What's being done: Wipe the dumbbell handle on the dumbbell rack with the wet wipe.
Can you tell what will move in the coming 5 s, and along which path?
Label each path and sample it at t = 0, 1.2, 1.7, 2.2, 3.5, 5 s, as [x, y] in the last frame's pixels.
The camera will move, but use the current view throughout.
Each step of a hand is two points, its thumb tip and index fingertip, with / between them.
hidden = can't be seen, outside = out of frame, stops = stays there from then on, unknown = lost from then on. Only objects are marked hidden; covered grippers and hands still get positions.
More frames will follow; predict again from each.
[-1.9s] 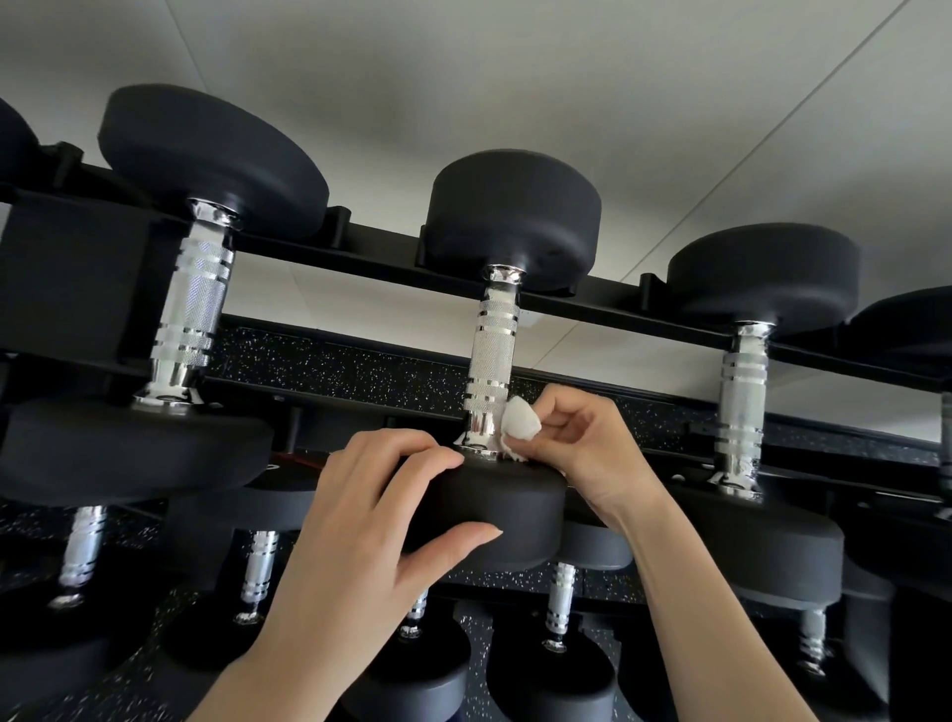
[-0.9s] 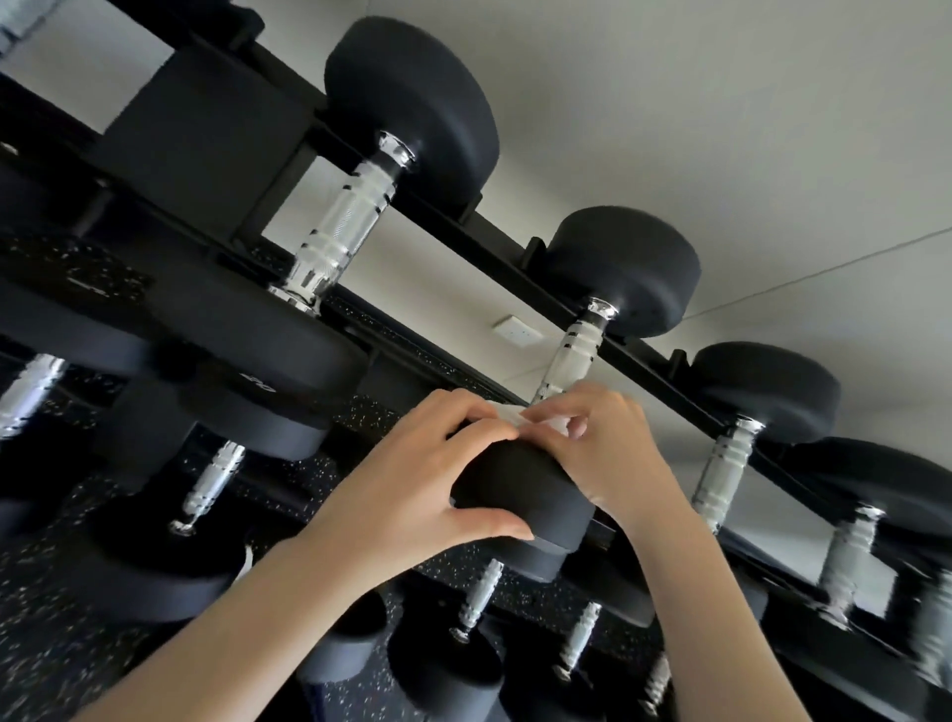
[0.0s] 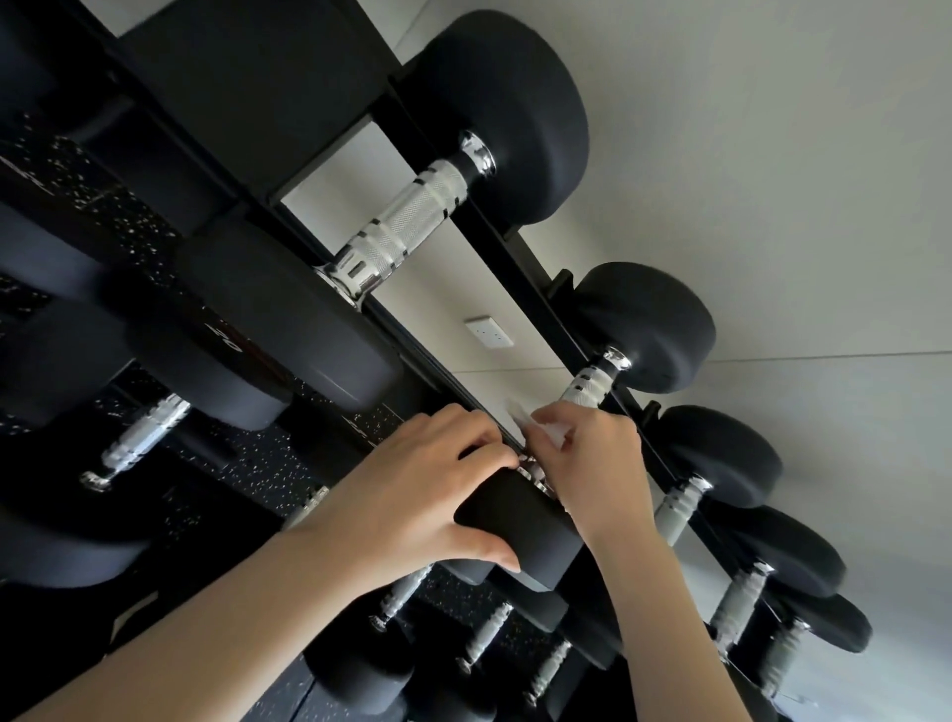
white wet wipe: [533, 424] [621, 369] [704, 516] [748, 576] [703, 492] [655, 583]
left hand: [523, 554]/[508, 462] [524, 555]/[508, 464] [620, 608]/[590, 510] [704, 689]/[656, 589] [666, 674]/[658, 598] [678, 684]/[668, 609]
right hand: [524, 418]/[529, 414] [625, 378]/[626, 386] [711, 520]/[705, 527] [752, 580]/[748, 583] [703, 501]/[707, 498] [649, 588]/[660, 589]

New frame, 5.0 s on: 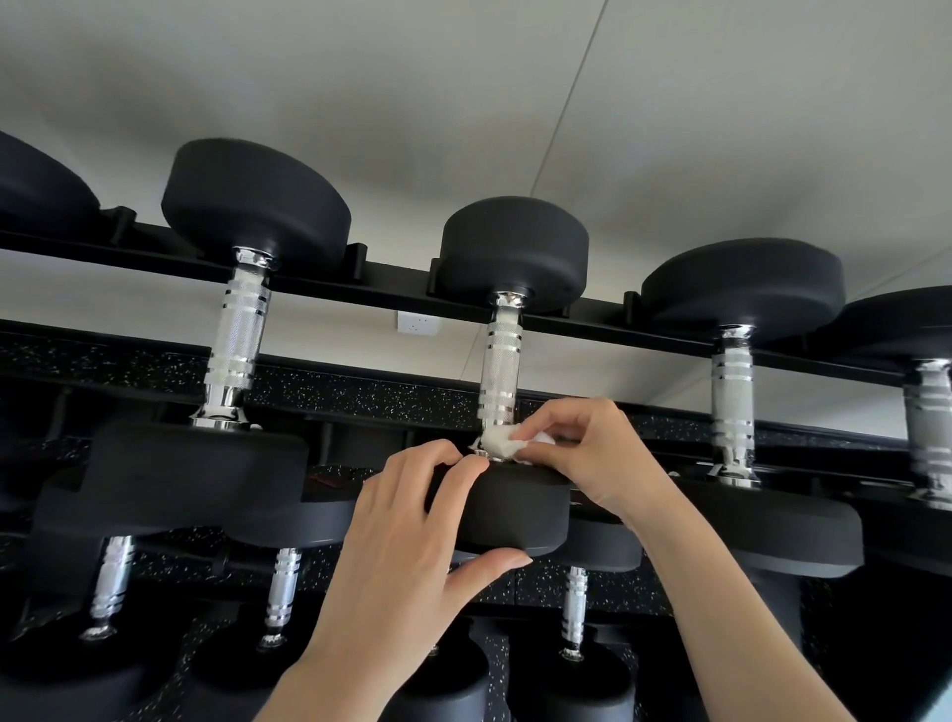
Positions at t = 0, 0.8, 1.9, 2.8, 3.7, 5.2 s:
white wet wipe: [507, 442] [517, 382] [535, 310] [523, 391] [508, 431] [462, 409]
left hand: [522, 545]/[481, 462] [526, 544]/[481, 462] [523, 547]/[478, 461] [526, 544]/[480, 457] [525, 546]/[479, 458] [457, 552]/[443, 455]
right hand: [509, 453]/[512, 445] [518, 393]/[519, 386] [524, 329]/[530, 330] [503, 421]/[491, 391] [514, 452]/[515, 439] [454, 405]/[458, 394]

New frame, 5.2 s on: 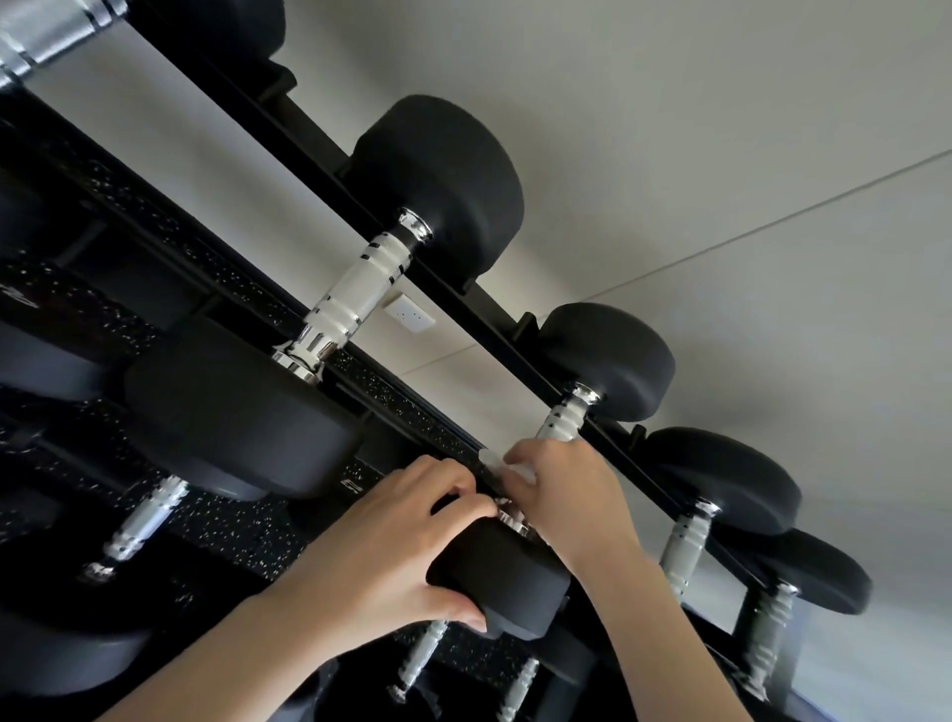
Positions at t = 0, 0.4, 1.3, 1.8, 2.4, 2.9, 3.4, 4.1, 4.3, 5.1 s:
white wet wipe: [503, 466] [545, 412] [597, 416] [754, 575] [738, 542] [715, 516] [713, 509] [676, 591] [677, 612] [697, 575]
left hand: [490, 620]/[493, 512] [486, 625]/[491, 516] [498, 622]/[492, 515] [670, 676]/[629, 577] [736, 719]/[674, 623] [724, 720]/[681, 625] [729, 721]/[685, 627] outside/[682, 633] outside/[677, 633] outside/[689, 633]
right hand: [502, 461]/[499, 448] [533, 410]/[535, 396] [597, 426]/[601, 432] [757, 592]/[753, 593] [745, 557]/[740, 550] [717, 529]/[715, 520] [717, 524]/[718, 516] [681, 598]/[685, 592] [674, 620]/[690, 620] [687, 585]/[706, 587]

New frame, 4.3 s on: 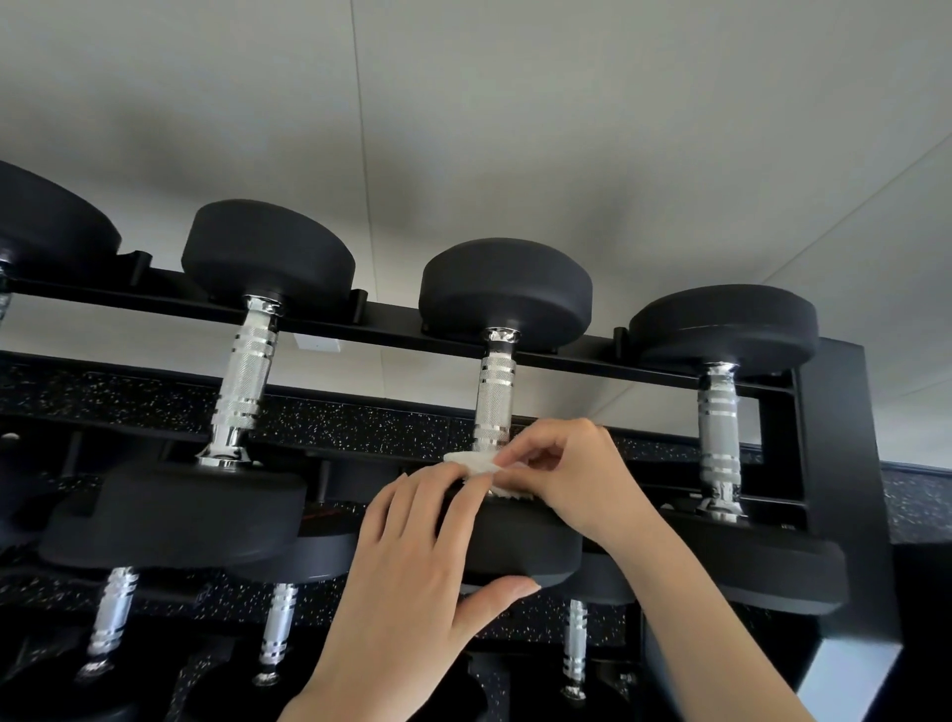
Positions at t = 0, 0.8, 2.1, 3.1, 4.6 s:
white wet wipe: [478, 464] [510, 414] [531, 345] [529, 410] [447, 453]
left hand: [529, 563]/[483, 488] [522, 569]/[483, 480] [520, 572]/[480, 485] [526, 566]/[480, 485] [450, 583]/[439, 486]
right hand: [488, 475]/[491, 466] [512, 430]/[518, 420] [512, 367]/[518, 363] [503, 430]/[501, 414] [457, 479]/[451, 471]

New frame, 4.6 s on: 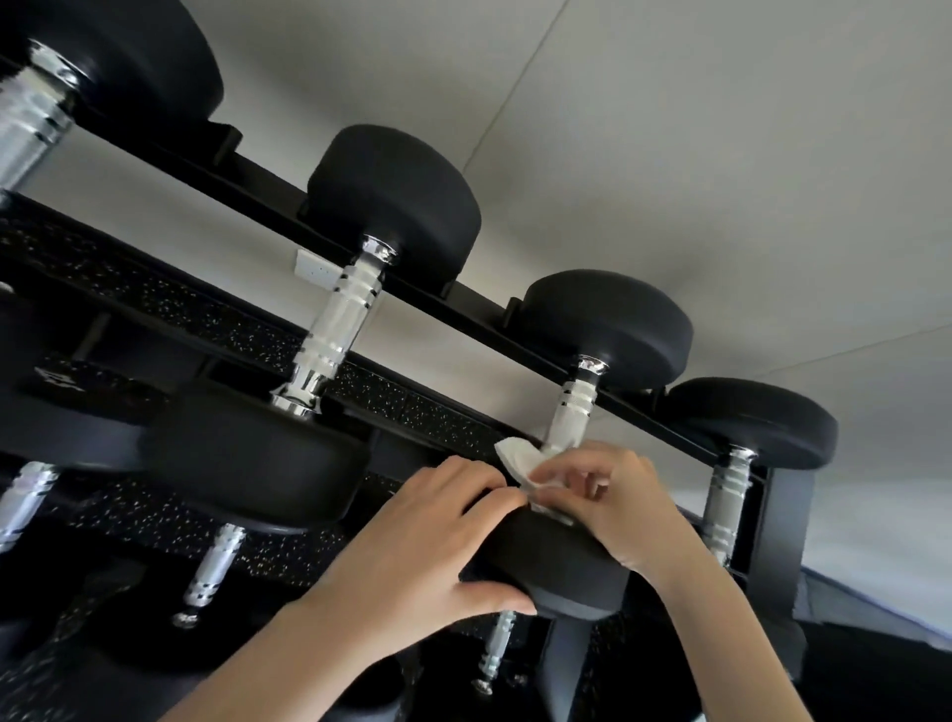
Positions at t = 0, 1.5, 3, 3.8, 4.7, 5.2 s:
white wet wipe: [525, 464] [563, 367] [820, 540] [750, 455] [742, 450] [723, 497]
left hand: [537, 601]/[525, 499] [533, 598]/[516, 499] [747, 670]/[688, 593] [794, 655]/[725, 587] [797, 658]/[743, 585] [804, 658]/[743, 588]
right hand: [529, 492]/[528, 483] [551, 376]/[550, 359] [832, 561]/[836, 563] [764, 471]/[762, 459] [756, 473]/[756, 453] [736, 505]/[735, 501]

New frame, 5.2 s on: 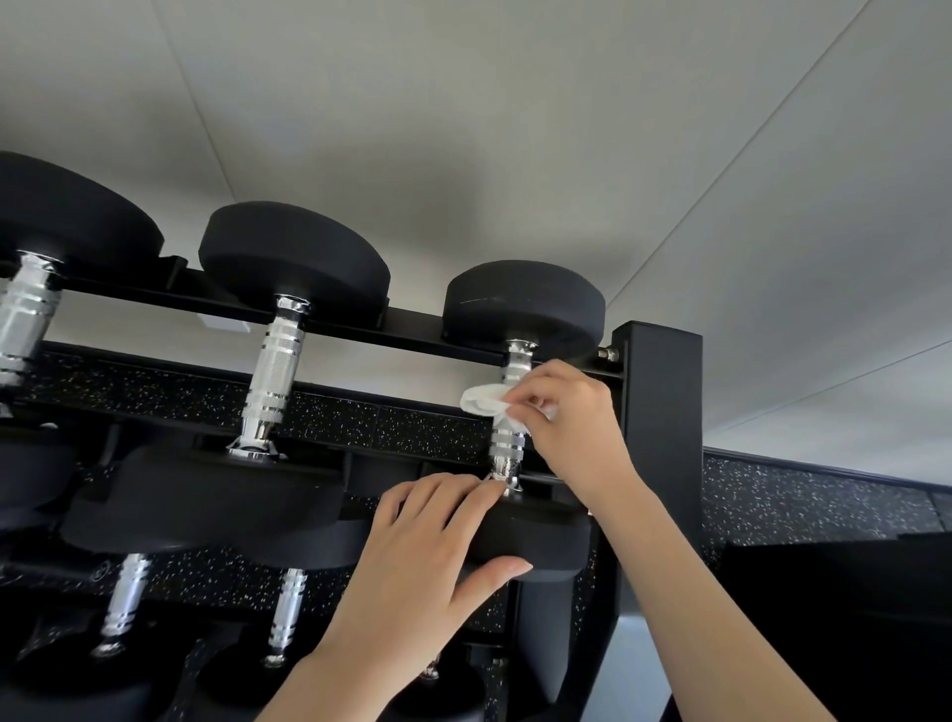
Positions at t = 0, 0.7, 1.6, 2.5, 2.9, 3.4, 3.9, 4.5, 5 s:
white wet wipe: [491, 400] [512, 473] [532, 355] [541, 366] [535, 399] [536, 449] [499, 456] [477, 463] [483, 463]
left hand: [523, 546]/[501, 490] [514, 558]/[489, 491] [515, 555]/[491, 489] [511, 566]/[494, 490] [514, 552]/[489, 487] [515, 553]/[489, 488] [493, 546]/[482, 487] [467, 563]/[458, 478] [456, 562]/[447, 479]
right hand: [511, 405]/[505, 401] [523, 493]/[520, 482] [535, 375]/[538, 363] [524, 378]/[521, 362] [515, 416]/[506, 396] [523, 477]/[513, 456] [505, 483]/[507, 471] [476, 476]/[465, 463] [476, 468]/[472, 457]

